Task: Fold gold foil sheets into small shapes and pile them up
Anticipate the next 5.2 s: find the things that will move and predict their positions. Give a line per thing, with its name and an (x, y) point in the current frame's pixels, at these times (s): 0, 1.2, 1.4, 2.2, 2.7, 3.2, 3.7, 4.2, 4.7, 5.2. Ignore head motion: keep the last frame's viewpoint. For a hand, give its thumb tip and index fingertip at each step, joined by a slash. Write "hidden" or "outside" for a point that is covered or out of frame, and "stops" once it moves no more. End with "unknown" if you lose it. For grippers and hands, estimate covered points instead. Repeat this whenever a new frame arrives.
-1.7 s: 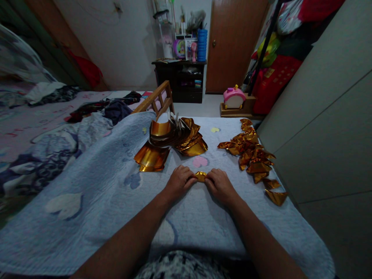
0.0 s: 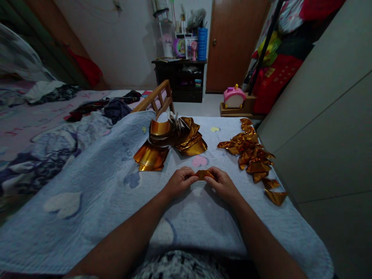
left hand: (198, 178)/(195, 183) (198, 179)/(197, 185) (197, 177)/(196, 183) (197, 173)/(195, 178) (195, 169)/(190, 177) (201, 180)/(198, 180) (200, 178)/(194, 184) (200, 180)/(198, 184) (199, 175)/(197, 181) (199, 177)/(197, 182)

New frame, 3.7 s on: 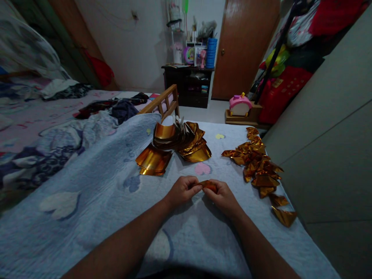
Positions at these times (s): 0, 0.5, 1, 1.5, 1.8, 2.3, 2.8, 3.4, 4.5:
small folded gold foil piece: (208, 185) (209, 186) (207, 183) (208, 183) (206, 181) (203, 174) stops
left hand: (202, 187)/(196, 193) (202, 189)/(199, 194) (201, 184)/(199, 191) (201, 186)/(199, 192) (200, 182)/(197, 189) (197, 177)/(192, 183) (196, 176)/(191, 182) (199, 177)/(199, 170) (201, 178)/(202, 171)
right hand: (203, 189)/(202, 191) (204, 192)/(207, 195) (204, 188)/(205, 189) (203, 189)/(203, 191) (205, 187)/(207, 189) (209, 180)/(212, 185) (206, 184)/(209, 173) (207, 182)/(208, 176) (206, 180)/(208, 174)

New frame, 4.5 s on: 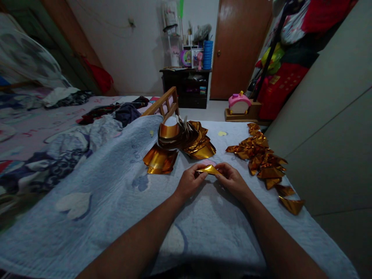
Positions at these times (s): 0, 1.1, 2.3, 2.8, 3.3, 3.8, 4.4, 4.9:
small folded gold foil piece: (209, 170) (207, 171) (205, 171) (206, 173) (210, 181) (210, 175) stops
left hand: (207, 173)/(208, 167) (207, 174)/(208, 167) (203, 173)/(203, 167) (204, 175)/(204, 168) (207, 178)/(207, 174) (203, 176)/(203, 171) (204, 176)/(203, 173) (205, 177)/(202, 174)
right hand: (213, 175)/(214, 170) (214, 176)/(213, 172) (214, 178)/(210, 176) (212, 175)/(210, 177) (215, 180)/(211, 178) (220, 172)/(218, 175) stops

